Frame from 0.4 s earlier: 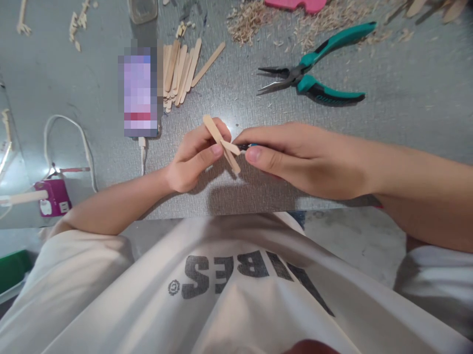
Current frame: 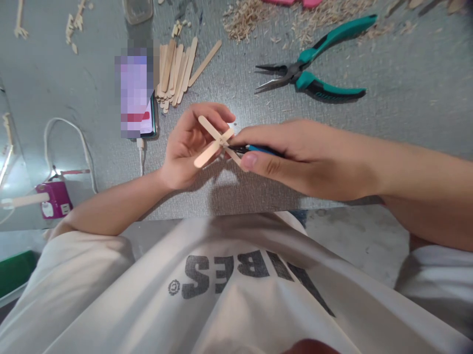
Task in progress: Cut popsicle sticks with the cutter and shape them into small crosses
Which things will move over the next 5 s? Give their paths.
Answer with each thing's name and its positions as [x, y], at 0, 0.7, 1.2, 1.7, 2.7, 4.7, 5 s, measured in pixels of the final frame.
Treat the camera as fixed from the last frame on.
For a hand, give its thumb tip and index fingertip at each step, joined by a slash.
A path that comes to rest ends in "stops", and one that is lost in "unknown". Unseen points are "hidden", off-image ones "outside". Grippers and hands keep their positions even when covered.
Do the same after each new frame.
blue utility knife: [259, 150] [253, 143] [253, 137] [254, 138] [270, 101] hidden [276, 101]
slotted popsicle stick: [223, 143] [222, 135] [220, 131] [220, 130] [210, 125] [215, 130] [216, 131]
notched popsicle stick: [215, 148] [217, 139] [216, 136] [220, 139] [214, 137] [218, 142] [209, 133]
left hand: [230, 140]/[224, 134] [221, 111]/[208, 131] [223, 117]/[211, 118] [226, 132]/[215, 119] [225, 131]/[217, 113] [220, 139]/[223, 114] [224, 141]/[225, 108]
right hand: [229, 159]/[221, 173] [227, 156]/[229, 162] [227, 148]/[234, 149] [229, 150]/[239, 152] [242, 116]/[250, 124] unknown

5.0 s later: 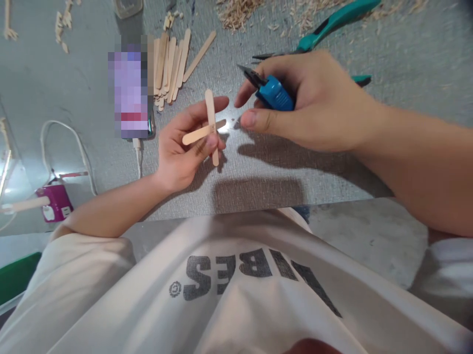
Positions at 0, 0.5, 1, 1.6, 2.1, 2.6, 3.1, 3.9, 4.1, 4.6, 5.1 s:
blue utility knife: [273, 93] [275, 98] [276, 96] [276, 95] [249, 128] [245, 130] [248, 134] [251, 149] [249, 150] [251, 130] [252, 130]
slotted popsicle stick: [212, 128] [209, 132] [213, 134] [216, 124] [212, 128] [210, 129] [214, 133] [215, 154] [214, 156] [209, 128] [211, 131]
notched popsicle stick: [205, 131] [215, 130] [217, 132] [241, 118] [221, 115] stops
left hand: [221, 138]/[221, 103] [213, 144]/[216, 113] [220, 147]/[224, 118] [226, 153]/[223, 112] [218, 138]/[220, 134] [212, 125]/[215, 142] [214, 136]/[216, 146] [231, 174]/[205, 164] [232, 176]/[206, 165] [214, 128]/[212, 141] [220, 132]/[215, 143]
right hand: [232, 118]/[239, 112] [233, 123]/[248, 123] [225, 136]/[246, 133] [246, 116]/[255, 111] [235, 145]/[231, 126] [238, 148]/[215, 112] [234, 155]/[215, 115] [237, 168]/[215, 145] [236, 169]/[218, 146] [235, 149]/[219, 121] [237, 148]/[220, 119]

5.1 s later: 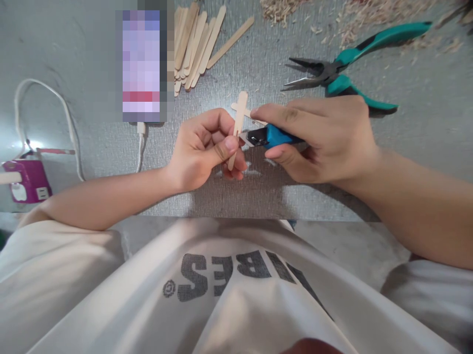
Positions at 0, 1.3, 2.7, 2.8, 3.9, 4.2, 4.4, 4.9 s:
blue utility knife: [276, 136] [275, 139] [270, 148] [269, 145] [278, 127] [276, 132] [275, 134] [272, 145]
slotted popsicle stick: [237, 131] [238, 135] [235, 141] [235, 138] [235, 127] [236, 126] [237, 128] [236, 142]
left hand: [255, 135]/[233, 143] [260, 137]/[227, 148] [261, 144]/[225, 151] [260, 141]/[224, 147] [257, 125]/[226, 137] [269, 126]/[226, 138] [275, 131]/[229, 140] [279, 146]/[222, 152]
right hand: [260, 154]/[238, 117] [266, 159]/[243, 130] [249, 156]/[236, 132] [248, 158]/[236, 123] [256, 152]/[249, 104] [263, 149]/[245, 109] [261, 151]/[243, 114] [261, 161]/[238, 134]

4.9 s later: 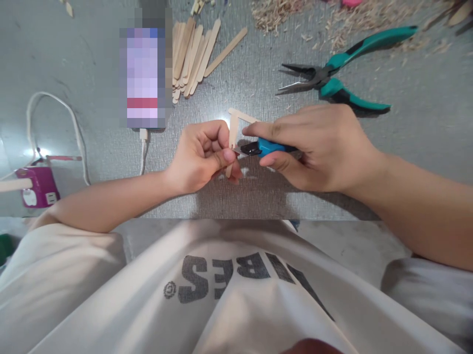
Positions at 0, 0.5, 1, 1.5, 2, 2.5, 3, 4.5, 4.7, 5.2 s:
blue utility knife: [268, 148] [265, 144] [271, 139] [270, 137] [270, 137] [263, 146] [262, 139] [271, 126] [268, 133] [266, 136]
slotted popsicle stick: [232, 146] [232, 139] [233, 133] [232, 132] [231, 132] [227, 140] [227, 134] [227, 126] [229, 128] [229, 131]
left hand: [271, 148]/[220, 155] [261, 143]/[219, 147] [260, 137]/[221, 143] [261, 134]/[223, 146] [253, 131]/[221, 146] [244, 150]/[214, 154] [248, 139]/[217, 148] [250, 120]/[223, 138] [251, 123]/[223, 140] [247, 133]/[219, 145]
right hand: [257, 162]/[236, 137] [251, 163]/[233, 119] [254, 156]/[237, 118] [254, 155]/[241, 119] [252, 152]/[241, 118] [247, 155]/[237, 132] [242, 151]/[237, 120] [250, 143]/[251, 107] [250, 142]/[248, 118] [248, 145]/[246, 121]

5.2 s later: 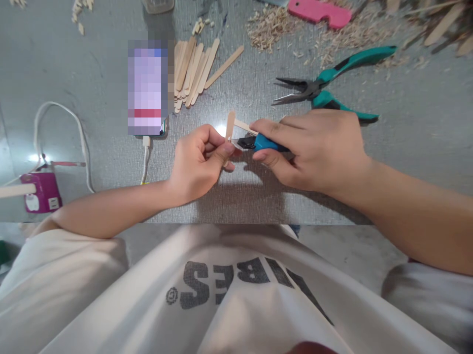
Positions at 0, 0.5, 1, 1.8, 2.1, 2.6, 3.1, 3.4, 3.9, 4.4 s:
blue utility knife: [264, 144] [261, 149] [263, 145] [261, 146] [261, 152] [264, 148] [268, 146] [269, 146] [269, 148] [266, 158]
slotted popsicle stick: [228, 139] [226, 144] [227, 137] [228, 139] [227, 147] [231, 141] [231, 139] [233, 140] [234, 141] [233, 155]
left hand: [245, 140]/[220, 152] [237, 150]/[216, 156] [246, 137]/[217, 151] [247, 137]/[217, 153] [243, 149]/[215, 161] [251, 142]/[218, 155] [246, 136]/[225, 150] [245, 142]/[228, 153] [252, 143]/[225, 155] [267, 163]/[223, 163]
right hand: [247, 152]/[245, 129] [245, 155]/[240, 130] [244, 154]/[243, 126] [246, 155]/[240, 131] [246, 163]/[236, 139] [250, 164]/[238, 133] [253, 160]/[243, 130] [257, 163]/[242, 129] [258, 164]/[239, 131] [253, 173]/[234, 149]

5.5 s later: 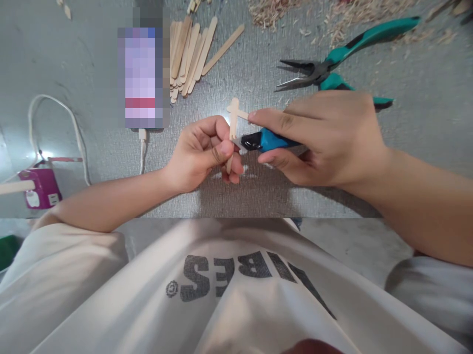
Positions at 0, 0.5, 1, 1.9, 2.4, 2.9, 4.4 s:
blue utility knife: [270, 141] [274, 136] [273, 134] [272, 140] [272, 134] [275, 126] [267, 127]
slotted popsicle stick: [232, 136] [230, 128] [232, 130] [232, 137] [234, 130] [234, 123] [228, 121]
left hand: [254, 141]/[223, 146] [250, 128]/[224, 141] [253, 133]/[228, 143] [261, 139]/[221, 150] [250, 125]/[229, 143] [250, 122]/[226, 135] [244, 116]/[223, 136]
right hand: [256, 160]/[234, 119] [255, 159]/[240, 109] [256, 150]/[238, 114] [258, 157]/[238, 132] [256, 146]/[243, 120] [260, 141]/[247, 117] [246, 143]/[258, 114]

